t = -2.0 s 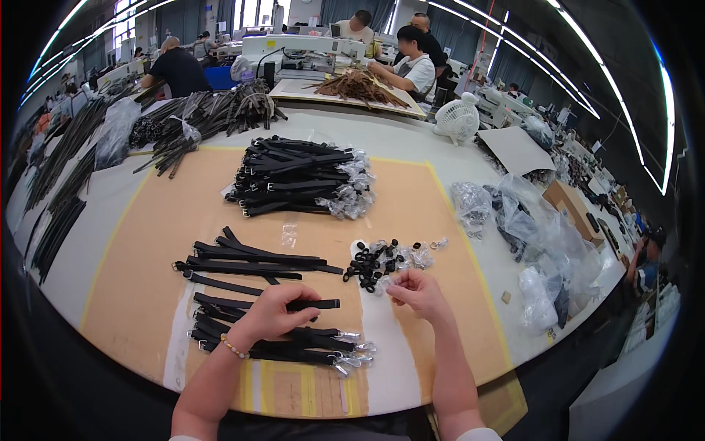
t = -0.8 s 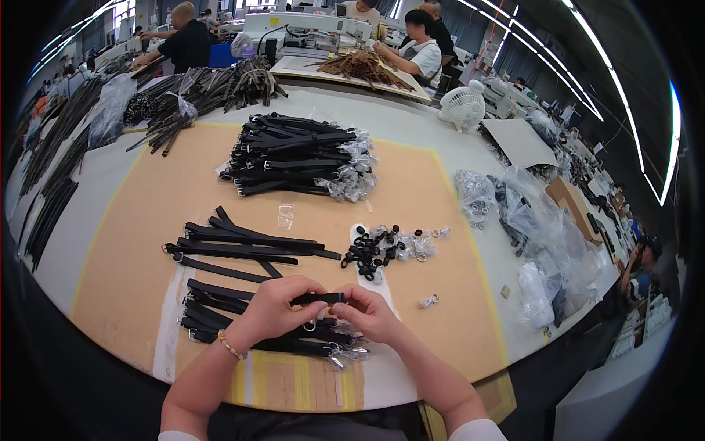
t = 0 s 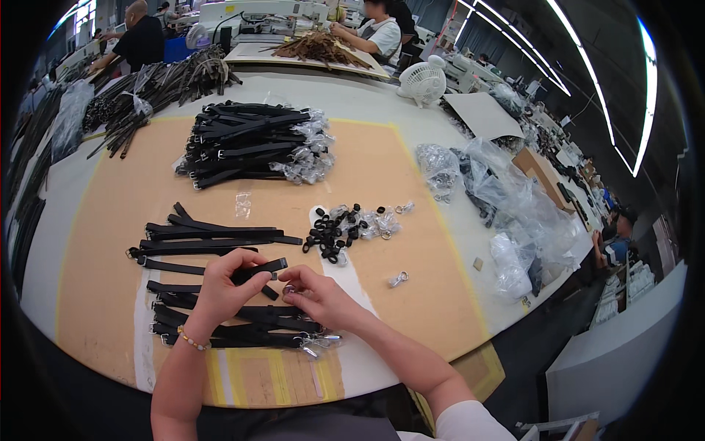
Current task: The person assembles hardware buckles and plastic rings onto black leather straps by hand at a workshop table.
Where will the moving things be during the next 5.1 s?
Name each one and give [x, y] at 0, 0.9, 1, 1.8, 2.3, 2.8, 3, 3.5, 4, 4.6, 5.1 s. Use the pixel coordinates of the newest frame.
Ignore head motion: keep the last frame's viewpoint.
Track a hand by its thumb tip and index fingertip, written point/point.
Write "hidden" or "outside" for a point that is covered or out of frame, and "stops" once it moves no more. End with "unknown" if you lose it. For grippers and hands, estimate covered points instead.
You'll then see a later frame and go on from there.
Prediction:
black leather strap with buckle: [220, 283] [234, 303] [234, 299] [238, 309] [241, 309] [241, 309] [240, 310] [241, 310] [240, 309] stops
plastic-wrapped metal clasp: [291, 289] [310, 312] [303, 310] [303, 316] [306, 307] [306, 312] [305, 312] [305, 311] [311, 311] [318, 309] [318, 309]
left hand: [266, 276]/[261, 264] [288, 314]/[284, 299] [282, 310]/[277, 294] [296, 316]/[295, 305] [291, 319]/[286, 302] [292, 318]/[287, 303] [292, 318]/[287, 303] [290, 319]/[295, 297] [278, 315]/[291, 296] [273, 308]/[272, 304] [261, 285]/[258, 270]
right hand: [288, 300]/[283, 288] [303, 289]/[275, 276] [308, 296]/[281, 275] [305, 312]/[298, 305] [298, 306]/[301, 310] [298, 305]/[303, 310] [298, 305]/[303, 311] [296, 306]/[299, 311] [293, 310]/[298, 314] [327, 253]/[326, 248] [320, 261]/[320, 252]

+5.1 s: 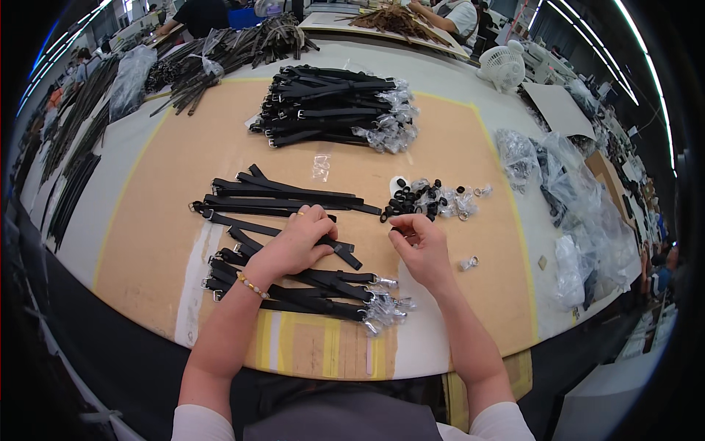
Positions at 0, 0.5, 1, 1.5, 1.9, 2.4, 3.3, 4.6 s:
black leather strap with buckle: [275, 233] [276, 251] [308, 248] [318, 254] [316, 257] [321, 262] [315, 253] [316, 254]
black plastic ring: [395, 230] [384, 238] [374, 232] [368, 249] [365, 252] hidden hidden hidden
plastic-wrapped metal clasp: [468, 263] [468, 263] [468, 263] [468, 263] [468, 263] [468, 263] [413, 251] [376, 260]
left hand: [329, 251]/[328, 235] [337, 268]/[331, 253] [343, 251]/[346, 237] [355, 256]/[356, 242] [347, 263]/[347, 250] [355, 276]/[358, 258] [347, 260]/[346, 245] [348, 265]/[349, 250]
right hand: [394, 234]/[395, 224] [386, 239]/[387, 234] [381, 237]/[387, 235] [371, 247]/[383, 247] [370, 252]/[374, 241] [399, 253]/[399, 245] [412, 257]/[416, 247] [382, 267]/[385, 254]

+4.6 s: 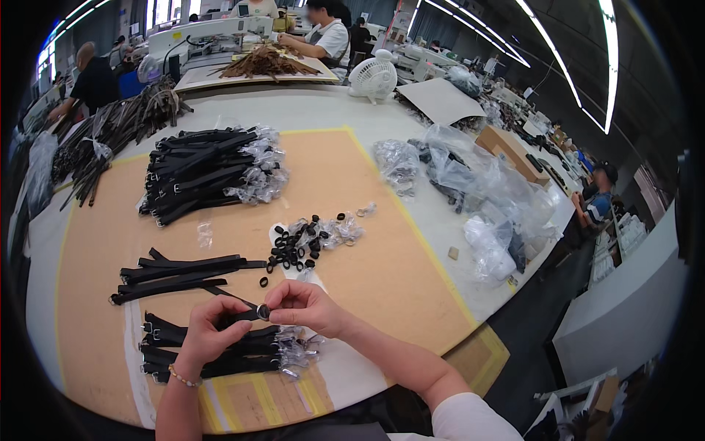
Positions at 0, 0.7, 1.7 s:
black leather strap with buckle: [204, 325] [207, 332] [215, 334]
plastic-wrapped metal clasp: [266, 313] [262, 319] [269, 329]
left hand: [245, 324]/[241, 311] [250, 330]/[242, 317] [265, 336]/[260, 324]

